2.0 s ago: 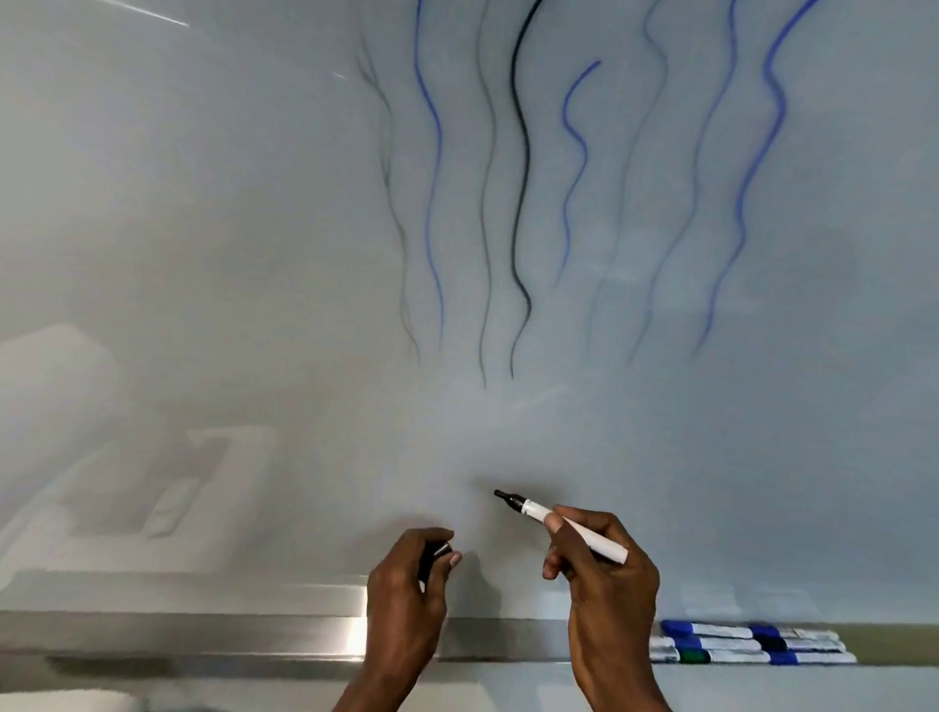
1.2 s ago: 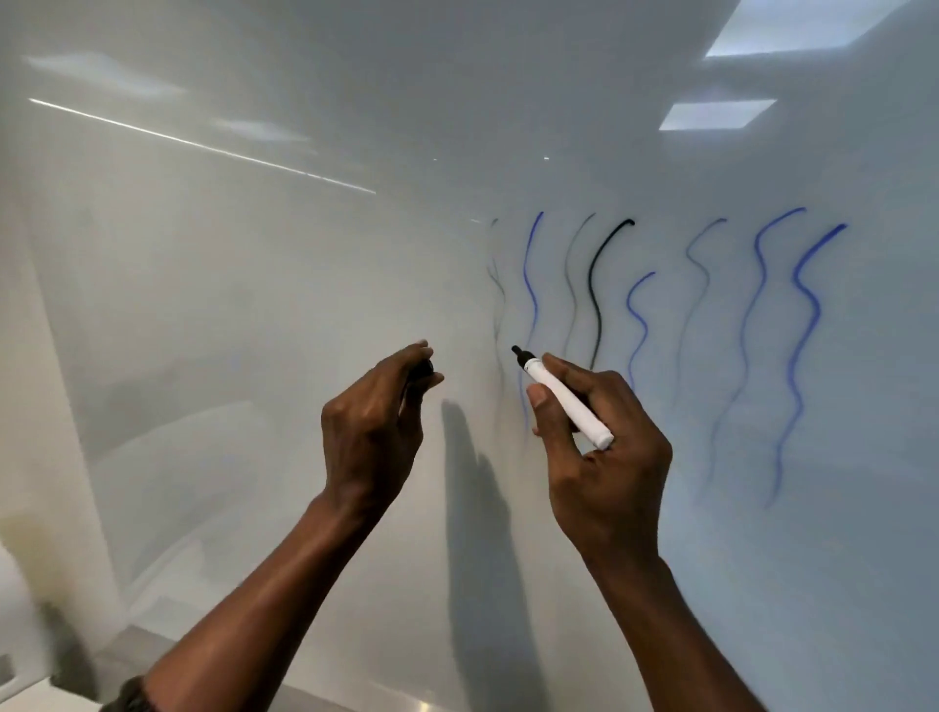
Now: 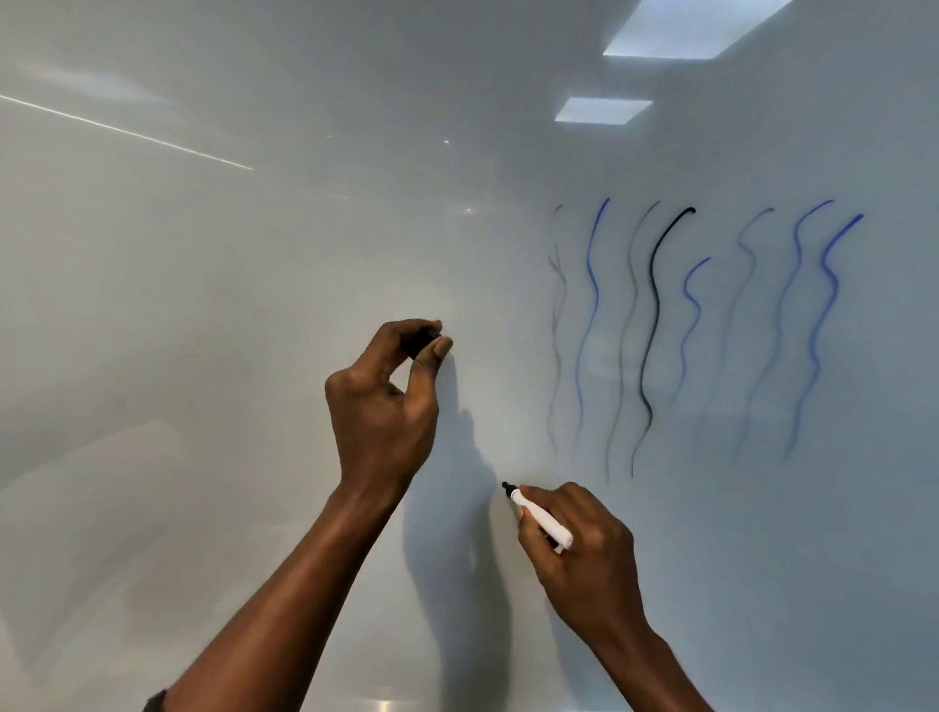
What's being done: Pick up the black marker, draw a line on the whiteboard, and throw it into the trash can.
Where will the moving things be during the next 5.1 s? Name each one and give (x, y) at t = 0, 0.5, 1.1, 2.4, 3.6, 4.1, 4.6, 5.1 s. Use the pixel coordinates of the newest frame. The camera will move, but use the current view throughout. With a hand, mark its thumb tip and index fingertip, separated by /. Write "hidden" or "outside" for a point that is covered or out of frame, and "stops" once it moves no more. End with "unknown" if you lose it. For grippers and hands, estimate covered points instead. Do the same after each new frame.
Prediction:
black marker with white barrel: (538, 515) (591, 616) (595, 653) (574, 695) outside outside outside outside
black marker cap: (423, 341) (469, 584) (539, 637) (626, 704) outside outside hidden hidden
left hand: (432, 342)/(428, 333) (466, 575)/(485, 577) (540, 632)/(554, 637) (611, 670)/(624, 675) outside outside outside outside
right hand: (529, 510)/(521, 492) (592, 645)/(578, 619) (626, 680)/(613, 658) outside outside outside outside outside

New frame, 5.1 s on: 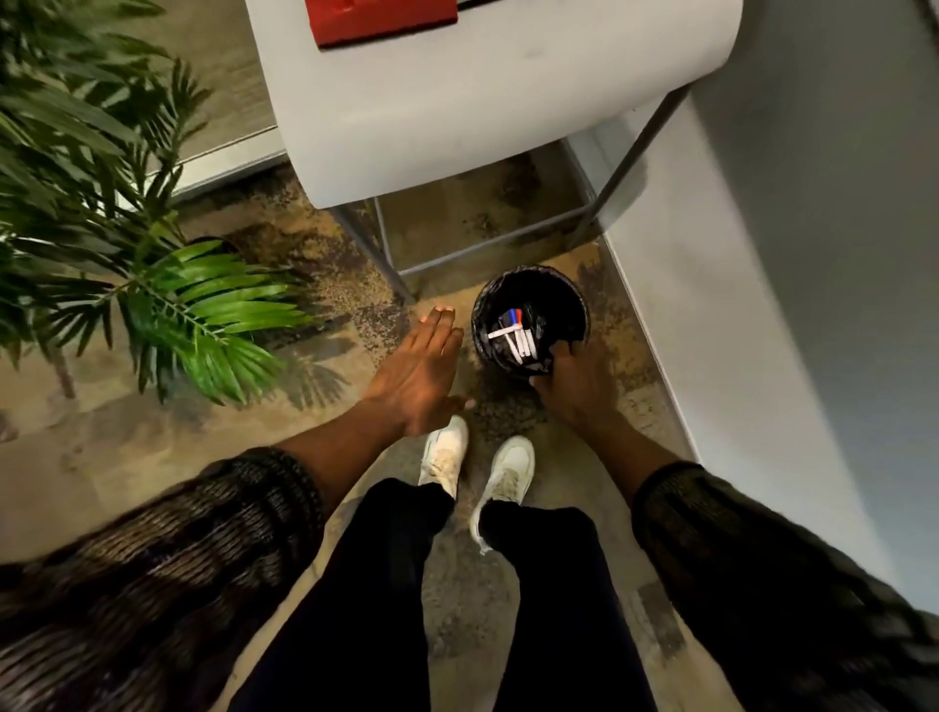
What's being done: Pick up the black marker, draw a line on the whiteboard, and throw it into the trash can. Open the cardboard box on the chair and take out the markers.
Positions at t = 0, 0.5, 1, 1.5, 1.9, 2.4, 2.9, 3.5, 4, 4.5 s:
left hand: (477, 400)/(454, 320) (488, 389)/(462, 285) (491, 386)/(442, 248) (498, 379)/(420, 241) (386, 252)/(298, 118) outside outside outside outside outside
right hand: (535, 382)/(560, 357) (515, 383)/(576, 337) (557, 395)/(644, 277) (565, 377)/(647, 247) (448, 234)/(542, 96) outside outside outside outside outside

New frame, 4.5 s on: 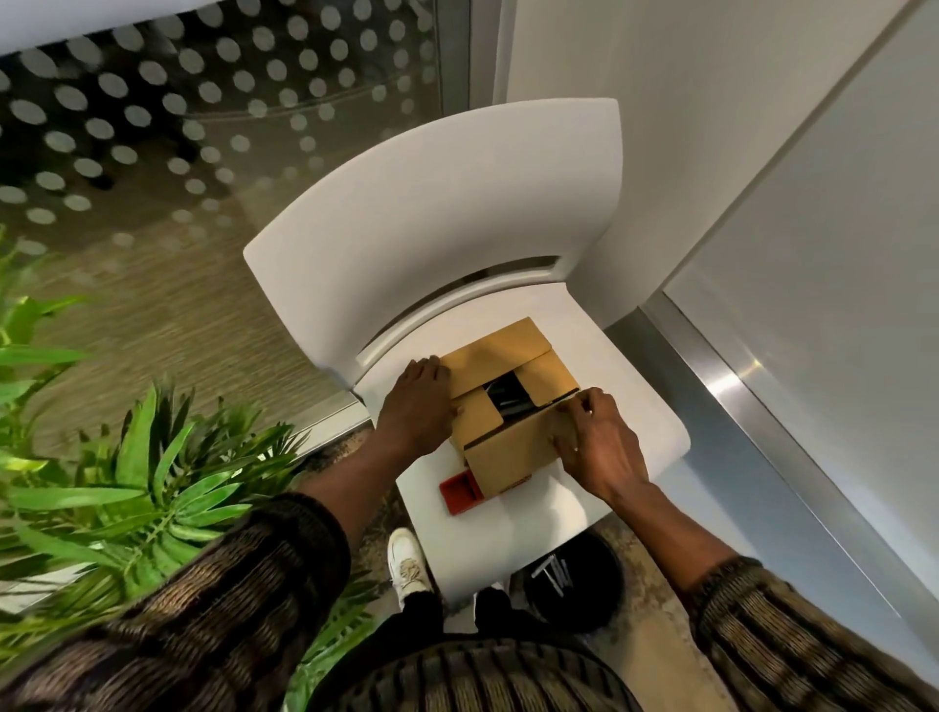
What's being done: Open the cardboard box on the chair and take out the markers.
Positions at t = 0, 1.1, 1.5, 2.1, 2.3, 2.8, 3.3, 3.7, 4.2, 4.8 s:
brown cardboard box: (508, 404) (502, 389) (501, 389) (501, 389) (503, 389) (507, 391) (503, 392) (500, 384) (492, 387) (491, 386)
left hand: (460, 402)/(443, 362) (444, 345)/(433, 311) (489, 357)/(449, 327) (495, 368)/(454, 338) (499, 378)/(446, 338) (498, 390)/(450, 342) (499, 388)/(451, 342) (457, 387)/(419, 339) (477, 424)/(425, 393) (483, 444)/(477, 404)
right hand: (558, 440)/(571, 414) (560, 437)/(560, 410) (559, 431)/(561, 408) (530, 433)/(536, 416) (514, 417)/(526, 410) (556, 374)/(592, 345) (548, 390)/(563, 365) (554, 392)/(566, 359) (548, 387)/(562, 354) (547, 392)/(562, 363)

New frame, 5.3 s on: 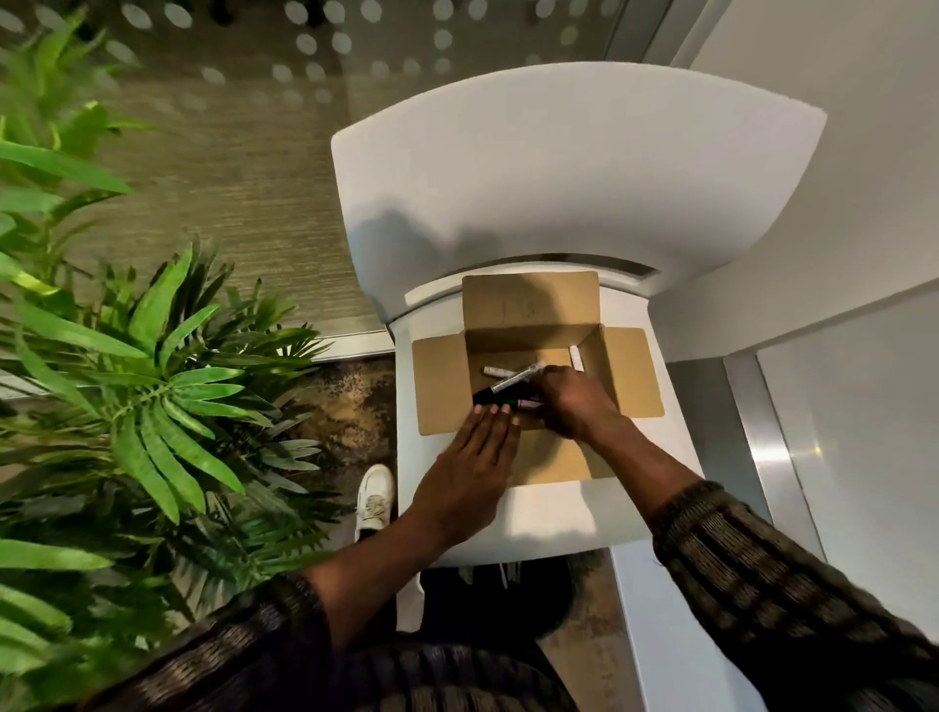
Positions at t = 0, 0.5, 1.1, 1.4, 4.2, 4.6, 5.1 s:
green marker with red label: hidden hidden (574, 340) (633, 346) (763, 451) (767, 461) (784, 468)
black marker with white barrel: hidden hidden (587, 349) (638, 369) hidden hidden (702, 475)
green marker with white barrel: (577, 361) (577, 361) (577, 361) (577, 361) hidden (580, 406) (603, 347)
left hand: (492, 471)/(506, 417) (491, 473)/(506, 414) (509, 462)/(504, 418) (521, 403)/(520, 379) unknown
right hand: (532, 406)/(532, 385) (516, 422)/(515, 393) (574, 340)/(570, 333) (629, 349)/(618, 338) (712, 423)/(693, 431) (715, 432)/(694, 437) (710, 423)/(696, 415)

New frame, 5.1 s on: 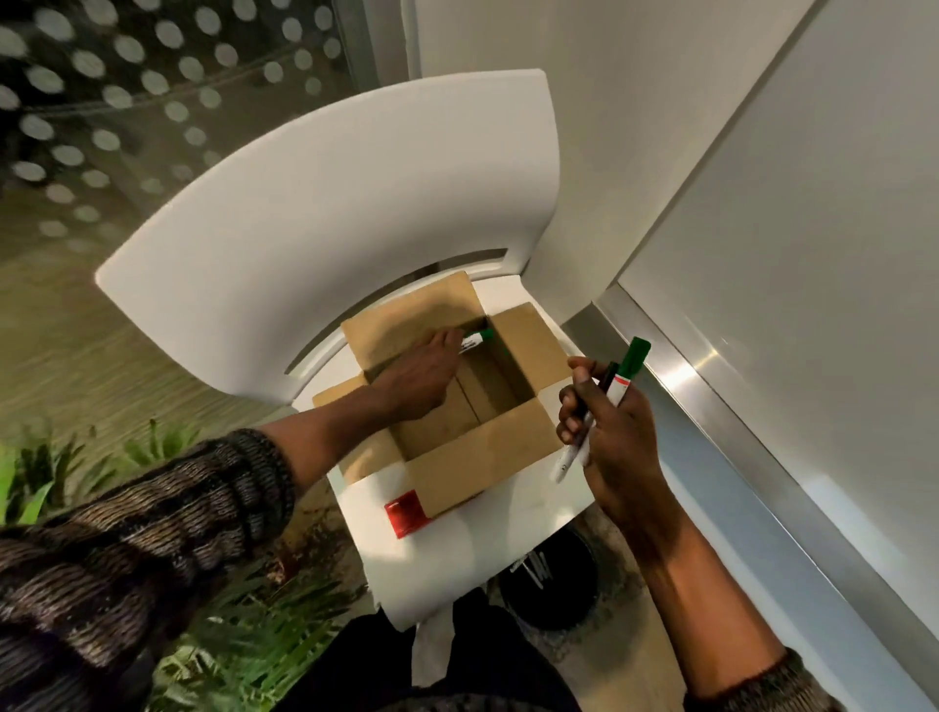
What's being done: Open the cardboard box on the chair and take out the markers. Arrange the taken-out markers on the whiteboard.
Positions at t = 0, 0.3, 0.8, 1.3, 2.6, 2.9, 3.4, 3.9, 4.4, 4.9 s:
green marker with red label: (615, 393) (627, 412) (627, 594) outside outside outside outside outside outside outside
black marker with white barrel: (584, 423) (587, 431) (607, 564) outside outside outside outside outside outside outside
green marker with white barrel: (469, 344) (451, 363) (490, 553) outside outside outside outside outside outside outside
green marker with white barrel: hidden (443, 337) (470, 495) (572, 707) outside outside outside outside outside outside
left hand: (442, 371)/(461, 333) (458, 374)/(448, 340) (495, 515)/(480, 497) outside/(608, 701) outside outside outside outside outside outside
right hand: (578, 371)/(565, 369) (596, 377)/(576, 366) (609, 531)/(584, 508) outside outside outside outside outside outside outside

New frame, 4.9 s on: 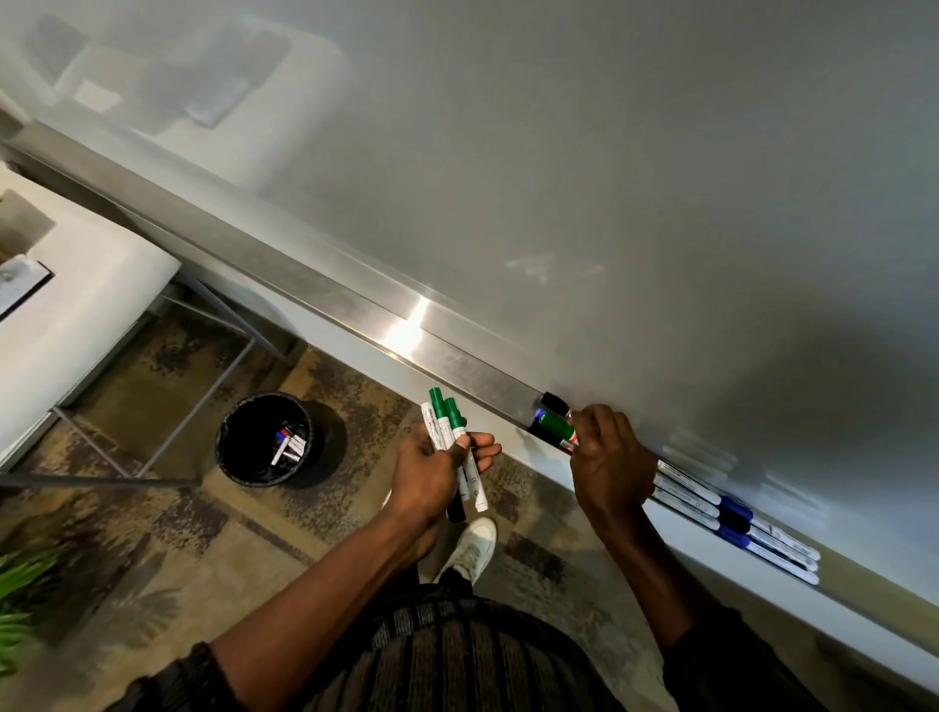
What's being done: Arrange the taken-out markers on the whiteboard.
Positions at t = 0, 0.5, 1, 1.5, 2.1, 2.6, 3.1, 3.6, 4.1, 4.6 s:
green marker with red label: (572, 437) (575, 427) (521, 442) (523, 429) (495, 407) (499, 386) (470, 376) (472, 382) stops
black marker with white barrel: (566, 411) (576, 418) (585, 425) stops
green marker with white barrel: (467, 455) (476, 446) (479, 440) (485, 416) (469, 391) (463, 388) stops
green marker with white barrel: (449, 439) (457, 434) (456, 429) (423, 438) (396, 428) (400, 419) (390, 422) (389, 427) (407, 418) (435, 414)
black marker with white barrel: (442, 461) (451, 454) (453, 451) (418, 460) (386, 447) (387, 436) (377, 439) (379, 445) (398, 434) (417, 431)
left hand: (457, 438)/(460, 423) (467, 434)/(476, 419) (469, 426)/(480, 411) (435, 439)/(443, 424) (403, 428)/(413, 418) (407, 422)/(419, 413) (394, 425)/(407, 416) (394, 430)/(406, 422) (416, 419)/(430, 406) (431, 409)/(452, 401)
right hand: (588, 438)/(586, 424) (539, 420)/(555, 419) (483, 449)/(496, 441) (494, 431)/(510, 420) (490, 421)/(495, 400) (496, 380)/(503, 376) (480, 383)/(481, 369) (480, 395)/(482, 378) (421, 425)/(424, 414) (437, 426)/(444, 407)

